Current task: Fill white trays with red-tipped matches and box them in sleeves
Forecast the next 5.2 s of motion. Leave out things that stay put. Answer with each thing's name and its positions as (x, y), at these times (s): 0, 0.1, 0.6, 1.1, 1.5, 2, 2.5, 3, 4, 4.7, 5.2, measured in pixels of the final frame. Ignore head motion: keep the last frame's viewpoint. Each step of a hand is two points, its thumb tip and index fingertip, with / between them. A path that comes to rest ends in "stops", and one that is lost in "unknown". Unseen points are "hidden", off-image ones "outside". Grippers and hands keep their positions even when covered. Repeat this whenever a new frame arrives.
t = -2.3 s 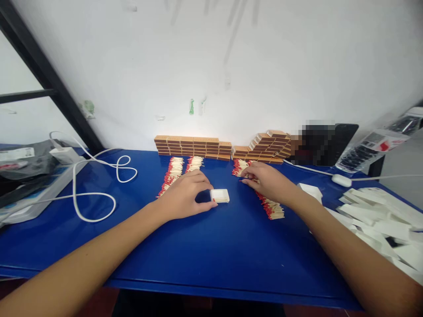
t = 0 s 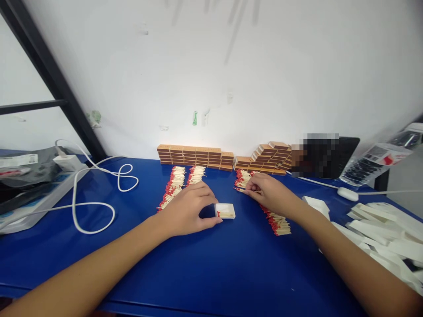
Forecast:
red-tipped match: (242, 190) (242, 194) (242, 197) (240, 197) (224, 209) hidden hidden hidden hidden hidden hidden
red-tipped match: hidden hidden hidden hidden hidden (245, 191) (232, 198) hidden hidden hidden hidden
red-tipped match: hidden hidden hidden hidden hidden hidden hidden hidden (229, 199) (224, 208) hidden
right hand: (245, 190)/(248, 194) (245, 190)/(249, 195) (243, 195)/(248, 200) (243, 194)/(246, 199) (230, 207)/(229, 211) (249, 189)/(250, 194) (236, 197)/(238, 202) (235, 196)/(236, 200) (237, 196)/(238, 201) (228, 206)/(229, 210) (245, 189)/(245, 194)

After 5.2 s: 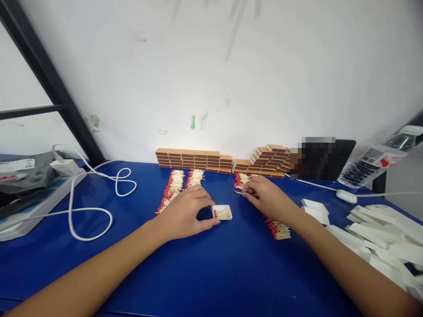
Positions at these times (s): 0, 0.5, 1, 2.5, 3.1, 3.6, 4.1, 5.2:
red-tipped match: (241, 194) (222, 212) hidden hidden hidden hidden hidden hidden
red-tipped match: hidden hidden (243, 188) (222, 210) hidden hidden hidden hidden
red-tipped match: hidden hidden hidden hidden (242, 196) (229, 202) hidden hidden
right hand: (245, 191)/(245, 197) (231, 206)/(231, 210) (245, 187)/(245, 190) (228, 207)/(227, 211) (245, 194)/(247, 199) (233, 200)/(235, 204) (234, 196)/(233, 199) (241, 193)/(243, 197)

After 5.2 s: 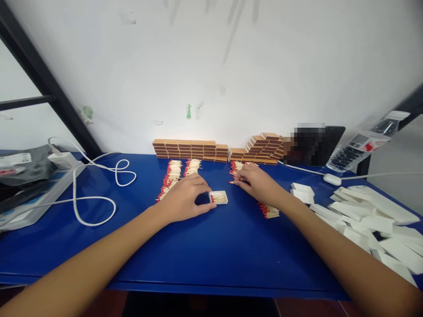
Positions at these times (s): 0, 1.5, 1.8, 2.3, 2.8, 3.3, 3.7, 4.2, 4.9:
red-tipped match: hidden (238, 183) (237, 185) (219, 197) hidden hidden hidden hidden hidden
red-tipped match: hidden hidden hidden hidden hidden (234, 184) (219, 196) (219, 198) hidden
right hand: (235, 181)/(237, 185) (238, 181)/(244, 185) (238, 183)/(244, 189) (222, 195)/(225, 200) (243, 177)/(246, 181) (239, 182)/(241, 187) (225, 195)/(225, 199) (227, 196)/(231, 201) (242, 179)/(240, 181)

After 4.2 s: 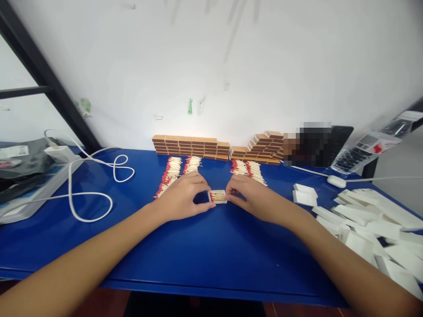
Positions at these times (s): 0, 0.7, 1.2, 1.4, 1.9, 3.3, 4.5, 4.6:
red-tipped match: hidden (242, 177) (241, 179) (241, 179) (220, 194) hidden hidden hidden
red-tipped match: hidden hidden hidden hidden hidden (238, 178) (218, 193) (218, 194)
right hand: (228, 195)/(232, 199) (243, 177)/(241, 180) (242, 177)/(242, 178) (243, 177)/(244, 182) (225, 188)/(226, 192) (241, 177)/(241, 181) (223, 192)/(224, 198) (223, 192)/(225, 199)

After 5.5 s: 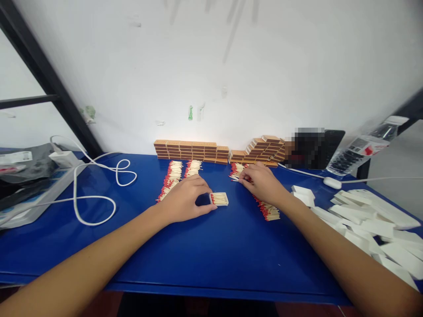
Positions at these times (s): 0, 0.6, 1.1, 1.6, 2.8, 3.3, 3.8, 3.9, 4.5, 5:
red-tipped match: hidden hidden hidden hidden hidden hidden (233, 183) (231, 182) (221, 198) (220, 200)
right hand: (241, 179)/(241, 182) (237, 182)/(244, 188) (237, 181)/(237, 184) (236, 181)/(237, 186) (226, 191)/(228, 194) (234, 179)/(235, 182) (237, 182)/(239, 185) (235, 182)/(238, 186) (224, 196)/(226, 200) (220, 197)/(224, 201)

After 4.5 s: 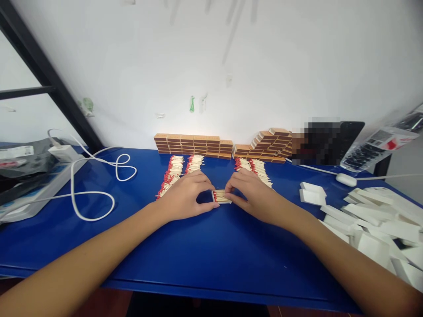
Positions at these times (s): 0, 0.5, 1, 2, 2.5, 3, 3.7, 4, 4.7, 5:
red-tipped match: hidden hidden hidden hidden hidden (241, 174) (235, 175) (231, 175) (229, 183) (220, 194)
right hand: (226, 193)/(228, 198) (222, 194)/(226, 198) (222, 196)/(221, 200) (224, 194)/(224, 197) (239, 174)/(239, 178) (242, 176)/(240, 176) (238, 178)/(236, 177) (236, 178)/(231, 176) (232, 181)/(234, 185) (225, 192)/(226, 198)

